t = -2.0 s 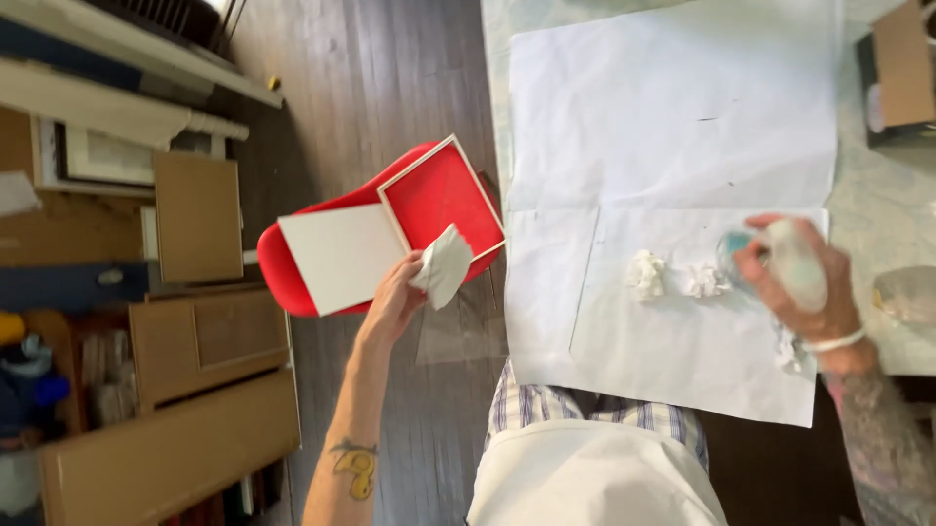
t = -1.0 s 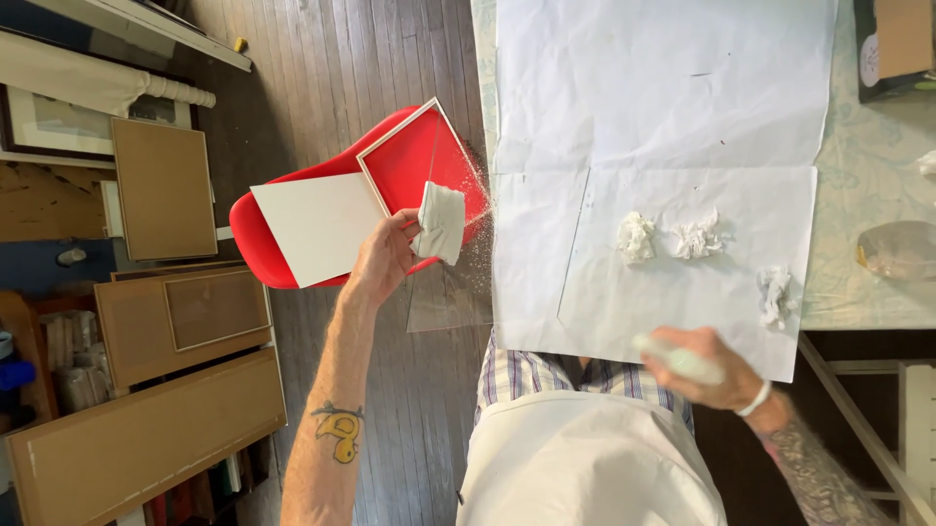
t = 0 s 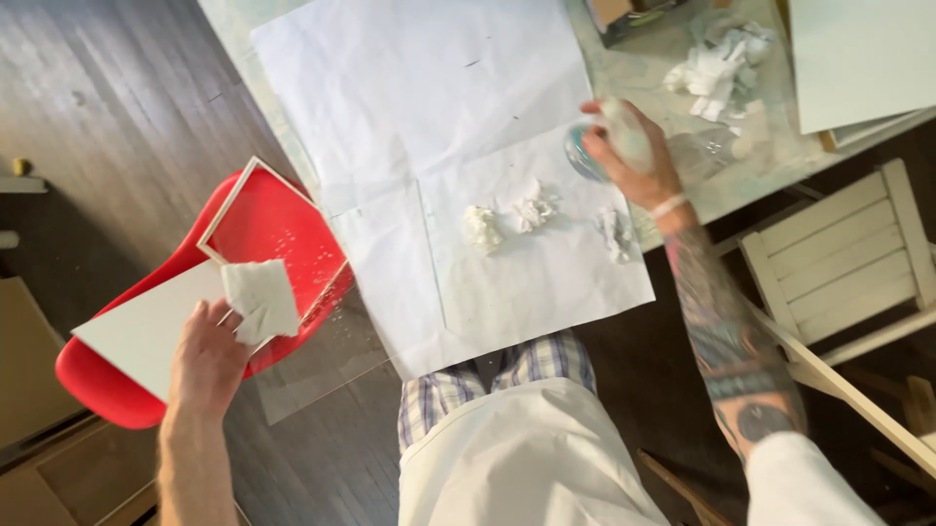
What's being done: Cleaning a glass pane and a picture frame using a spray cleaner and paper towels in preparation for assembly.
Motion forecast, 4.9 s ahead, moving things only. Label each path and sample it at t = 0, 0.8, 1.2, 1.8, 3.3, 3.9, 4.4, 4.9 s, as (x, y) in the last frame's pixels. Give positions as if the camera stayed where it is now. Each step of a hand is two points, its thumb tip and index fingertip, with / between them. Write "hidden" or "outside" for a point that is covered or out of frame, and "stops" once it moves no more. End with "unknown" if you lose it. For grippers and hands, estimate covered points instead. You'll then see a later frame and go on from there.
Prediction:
clear glass pane: (344, 300) (343, 297) (333, 292) (319, 270) (305, 272) (318, 285) stops
folded white paper towel: (260, 300) (262, 297) (265, 302) (255, 295) (252, 296) (241, 292) (256, 299) (252, 299)
damp crumpled paper towel: (613, 234) (612, 222) (558, 246) (414, 184) (404, 210) (232, 242) (365, 248) (427, 265)
left hand: (204, 303)/(230, 299) (192, 300)/(246, 293) (220, 309)/(222, 316) (196, 304)/(237, 297) (171, 304)/(243, 293) (155, 300)/(235, 292) (163, 299)/(245, 290) (144, 298)/(241, 289)
right hand: (587, 139)/(583, 113) (608, 234)/(620, 223) (561, 248)/(561, 238) (422, 192)/(421, 188) (404, 217)/(403, 205) (264, 271)/(254, 258) (365, 260)/(364, 249) (419, 271)/(424, 262)

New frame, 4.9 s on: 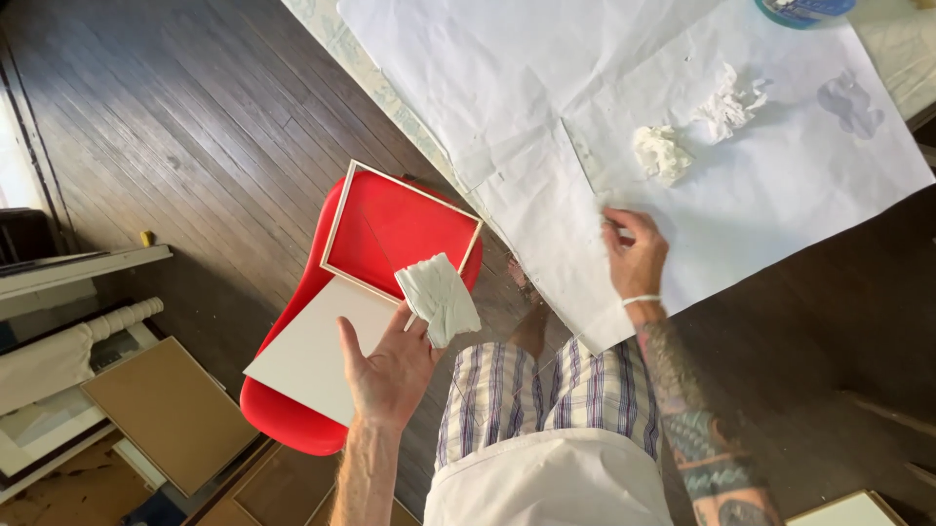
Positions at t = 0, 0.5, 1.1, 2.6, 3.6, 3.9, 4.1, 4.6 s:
damp crumpled paper towel: (608, 213) (406, 361) (432, 366) (521, 275) (500, 233) (553, 190) (306, 331) (554, 139)
right hand: (595, 225)/(599, 213) (446, 376)/(437, 362) (472, 379)/(463, 360) (535, 295)/(538, 289) (501, 242)/(496, 231) (543, 203)/(543, 188) (383, 305)/(377, 287) (542, 162)/(543, 148)

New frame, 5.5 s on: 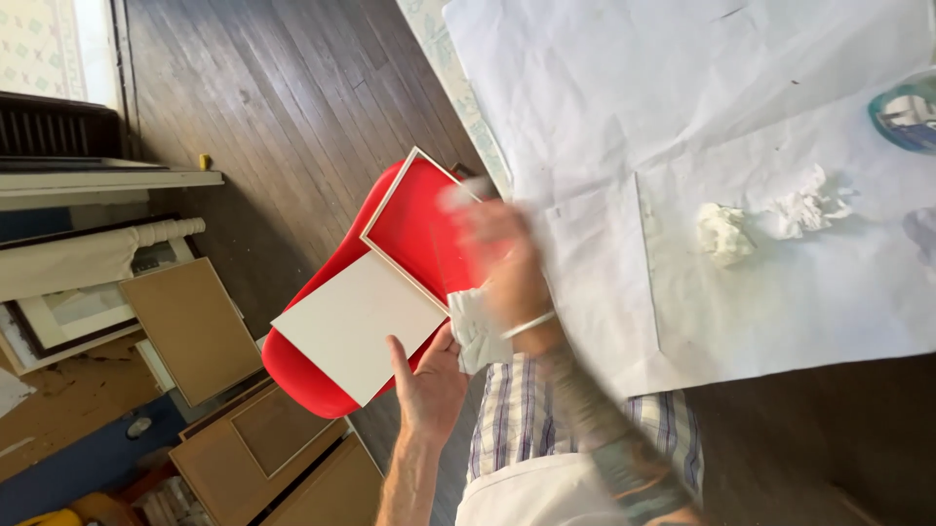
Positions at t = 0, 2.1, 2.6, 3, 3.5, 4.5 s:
damp crumpled paper towel: (464, 197) outside stops
yellowish crumpled paper towel: (724, 232) (724, 232) (709, 221) (635, 179) (367, 274) (641, 200)
left hand: (392, 337)/(469, 317) (368, 329)/(442, 314) (379, 331)/(446, 311) (379, 330)/(452, 315) (383, 335)/(421, 311) (382, 333)/(457, 312)
right hand: (473, 236)/(480, 213) (778, 220)/(815, 200) (718, 247)/(708, 227) (635, 191)/(636, 176) (419, 288)/(389, 264) (641, 209)/(643, 188)

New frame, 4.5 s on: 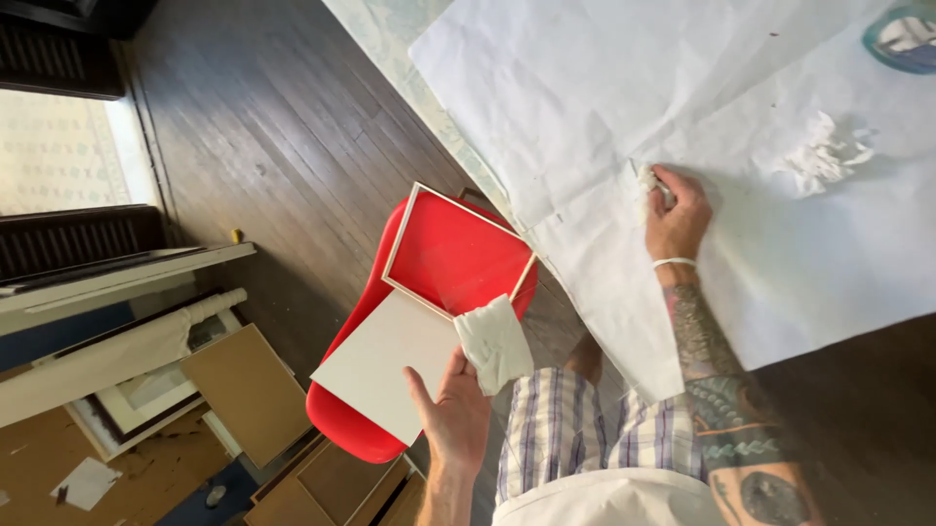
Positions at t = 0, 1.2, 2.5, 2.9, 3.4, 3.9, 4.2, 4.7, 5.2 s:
folded white paper towel: (493, 343) (494, 338) (496, 308) (493, 344) stops
yellowish crumpled paper towel: (648, 181) (643, 167) (428, 311) (593, 238) (658, 220) (576, 292) (607, 252) (672, 247) (594, 325)
left hand: (408, 367)/(479, 332) (408, 364)/(476, 338) (402, 363)/(458, 334) (406, 362)/(474, 337) (400, 361)/(474, 330) (400, 360)/(474, 330) (405, 360)/(477, 327) (401, 362)/(476, 331) (394, 361)/(477, 338)
right hand: (650, 190)/(647, 168) (646, 179)/(650, 164) (509, 302)/(493, 280) (588, 257)/(575, 237) (661, 236)/(656, 218) (585, 293)/(579, 291) (615, 282)/(604, 259) (677, 265)/(668, 248) (598, 332)/(594, 318)

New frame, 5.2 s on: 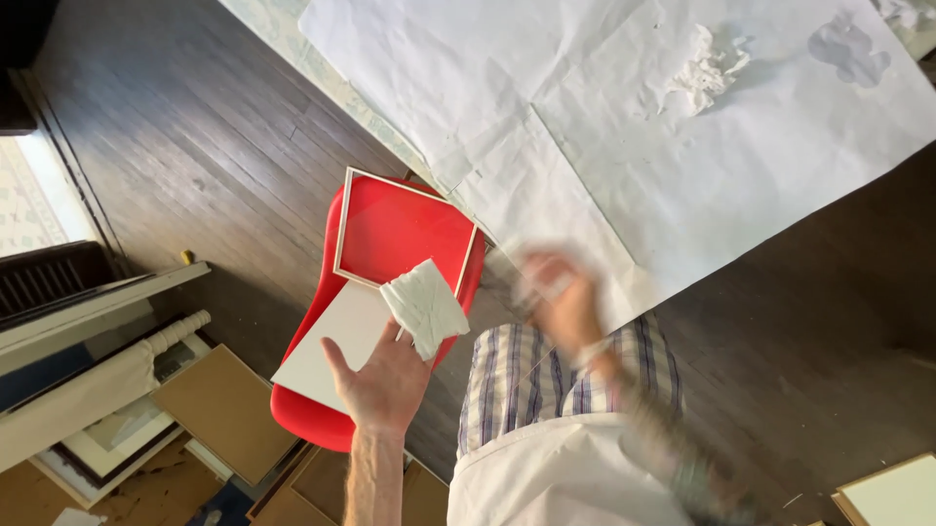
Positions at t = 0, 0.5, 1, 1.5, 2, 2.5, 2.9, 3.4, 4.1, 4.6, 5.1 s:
yellowish crumpled paper towel: (524, 269) (386, 400) (485, 271) (657, 151) (624, 171) stops
ragged white crumpled paper towel: (705, 70) (705, 70) (705, 70) (705, 70) (705, 103) (497, 303) (610, 231) (575, 278) (609, 267) (468, 393) (438, 429)
right hand: (526, 274)/(518, 260) (425, 378)/(407, 379) (500, 296)/(495, 296) (673, 173)/(656, 153) (689, 126)/(679, 119) (493, 318)/(486, 311) (600, 228)/(599, 222) (559, 285)/(553, 277) (596, 272)/(589, 259) (495, 383)/(484, 372) (464, 432)/(449, 428)

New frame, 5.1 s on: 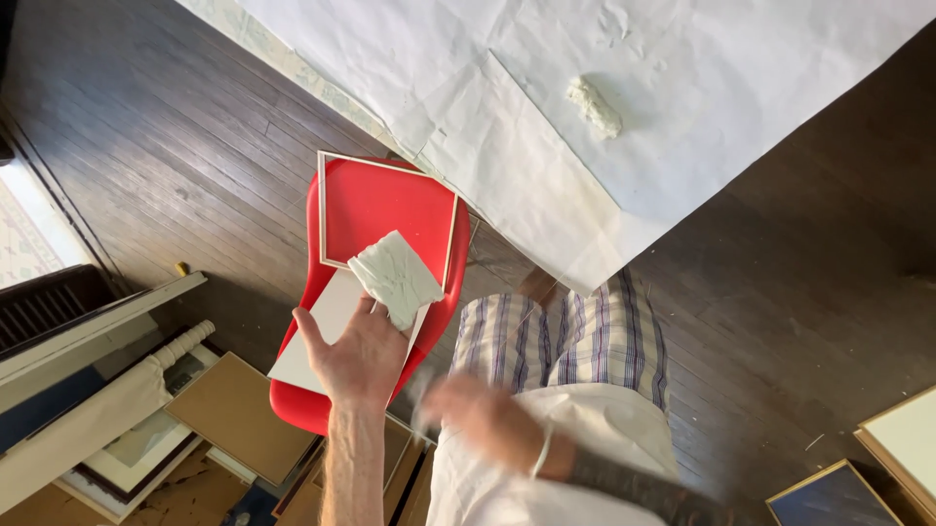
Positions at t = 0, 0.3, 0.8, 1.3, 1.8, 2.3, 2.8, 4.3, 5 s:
folded white paper towel: (395, 278) (394, 280) (387, 296) (391, 296) (390, 295) (390, 296) (390, 294) (390, 307) (386, 306)
ragged white crumpled paper towel: (424, 400) (605, 210) (563, 281) (495, 311) (573, 257) (526, 287) (492, 290) (528, 184) (282, 202)
left hand: (290, 312)/(377, 270) (291, 313)/(377, 271) (356, 318)/(365, 295) (380, 304)/(374, 296) (385, 301)/(382, 295) (378, 304)/(380, 295) (382, 303)/(383, 296) (375, 327)/(388, 306) (391, 317)/(390, 302)
right hand: (453, 400)/(436, 398) (595, 213)/(591, 206) (567, 282)/(550, 279) (499, 338)/(486, 329) (560, 258)/(558, 252) (528, 297)/(517, 286) (518, 309)/(492, 307) (525, 192)/(510, 190) (334, 215)/(310, 215)

